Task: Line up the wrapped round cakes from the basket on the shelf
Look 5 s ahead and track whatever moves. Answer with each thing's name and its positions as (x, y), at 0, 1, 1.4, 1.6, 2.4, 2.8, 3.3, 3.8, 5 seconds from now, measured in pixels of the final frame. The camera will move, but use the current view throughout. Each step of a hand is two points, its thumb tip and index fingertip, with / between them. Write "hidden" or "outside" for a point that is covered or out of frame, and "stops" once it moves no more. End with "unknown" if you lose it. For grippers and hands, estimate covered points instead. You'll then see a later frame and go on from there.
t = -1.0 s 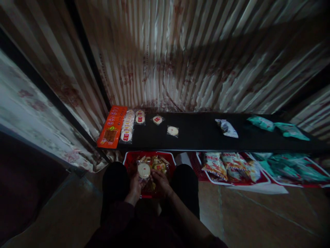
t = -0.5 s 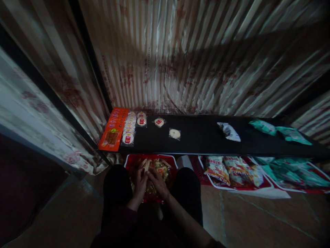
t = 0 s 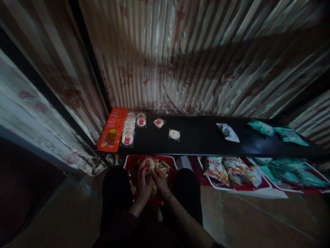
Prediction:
wrapped round white cake with red label: (148, 165) (148, 158) (147, 150) (146, 148) (145, 140) (144, 136) (143, 132) (143, 128) (142, 123)
left hand: (149, 177)/(148, 168) (147, 175)/(150, 165) (146, 167)/(149, 158) (145, 165)/(148, 156) (145, 155)/(147, 147) (145, 152)/(146, 144) (145, 146)/(145, 138) (144, 140)/(144, 133) (144, 135)/(144, 128)
right hand: (152, 169)/(149, 166) (152, 162)/(150, 159) (151, 154)/(150, 151) (150, 151)/(149, 149) (149, 142)/(148, 141) (149, 139)/(148, 137) (149, 134)/(147, 132) (148, 130)/(146, 128) (147, 126)/(146, 124)

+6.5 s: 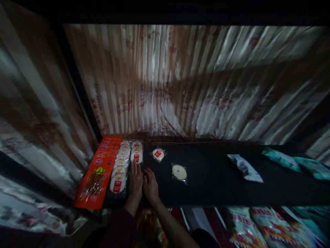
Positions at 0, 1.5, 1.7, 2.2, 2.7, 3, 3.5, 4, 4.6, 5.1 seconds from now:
left hand: (138, 173)/(139, 164) outside outside outside outside outside outside outside outside outside
right hand: (146, 176)/(144, 171) outside outside outside outside outside outside outside outside outside

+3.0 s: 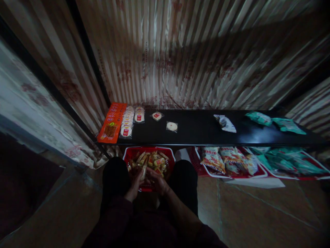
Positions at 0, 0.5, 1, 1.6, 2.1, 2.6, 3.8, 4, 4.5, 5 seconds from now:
wrapped round white cake with red label: (144, 172) (142, 171) (141, 170) (144, 172) (145, 172) (146, 171) (143, 162) (143, 158) (146, 144) (145, 137)
left hand: (143, 170)/(143, 169) (137, 168)/(140, 168) (136, 168)/(140, 168) (141, 169)/(144, 169) (145, 171)/(142, 170) (143, 172)/(140, 172) (138, 163)/(138, 161) (138, 160)/(139, 156) (141, 149)/(141, 143) (140, 143)/(140, 136)

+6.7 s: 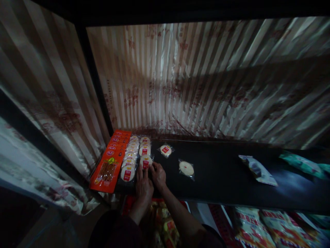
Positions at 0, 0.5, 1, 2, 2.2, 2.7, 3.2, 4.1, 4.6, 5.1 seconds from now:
wrapped round white cake with red label: (146, 163) (145, 159) (144, 157) stops
left hand: (146, 180)/(147, 167) (147, 175)/(147, 164) (148, 172)/(148, 162) (147, 170)/(146, 160) (147, 170)/(146, 161) (148, 170)/(148, 159) (148, 177)/(149, 169) outside/(146, 232) outside outside
right hand: (151, 165)/(150, 164) (150, 161)/(149, 160) (149, 159)/(149, 157) (149, 158)/(150, 153) (149, 159)/(151, 153) (149, 155)/(150, 151) (152, 172)/(152, 164) outside/(141, 246) outside outside

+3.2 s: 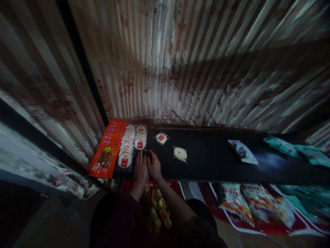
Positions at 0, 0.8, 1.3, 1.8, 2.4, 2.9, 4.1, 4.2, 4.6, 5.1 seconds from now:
left hand: (145, 162)/(145, 156) (140, 221)/(144, 208) (141, 234)/(147, 231) (147, 225)/(145, 224) (149, 230)/(146, 225) unknown
right hand: (149, 158)/(149, 150) (144, 229)/(140, 219) (147, 238)/(147, 234) (151, 232)/(148, 223) (151, 229)/(149, 222) (151, 232)/(148, 225) (153, 227)/(149, 217) (154, 229)/(150, 218) (153, 227)/(150, 218) (154, 228)/(152, 214)

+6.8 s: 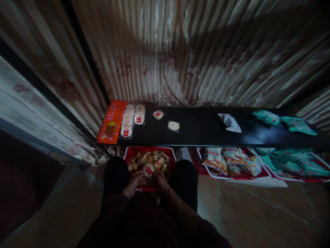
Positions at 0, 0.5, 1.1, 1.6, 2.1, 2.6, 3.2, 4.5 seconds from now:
wrapped round white cake with red label: (148, 170) (149, 171) (149, 170) (148, 170) (147, 169) (147, 166) (146, 158) (144, 143)
left hand: (144, 174)/(144, 173) (143, 173)/(144, 172) (142, 173)/(143, 170) (141, 171)/(142, 168) (142, 171)/(142, 168) (142, 169)/(142, 166) (142, 160)/(141, 157) (142, 146)/(140, 143)

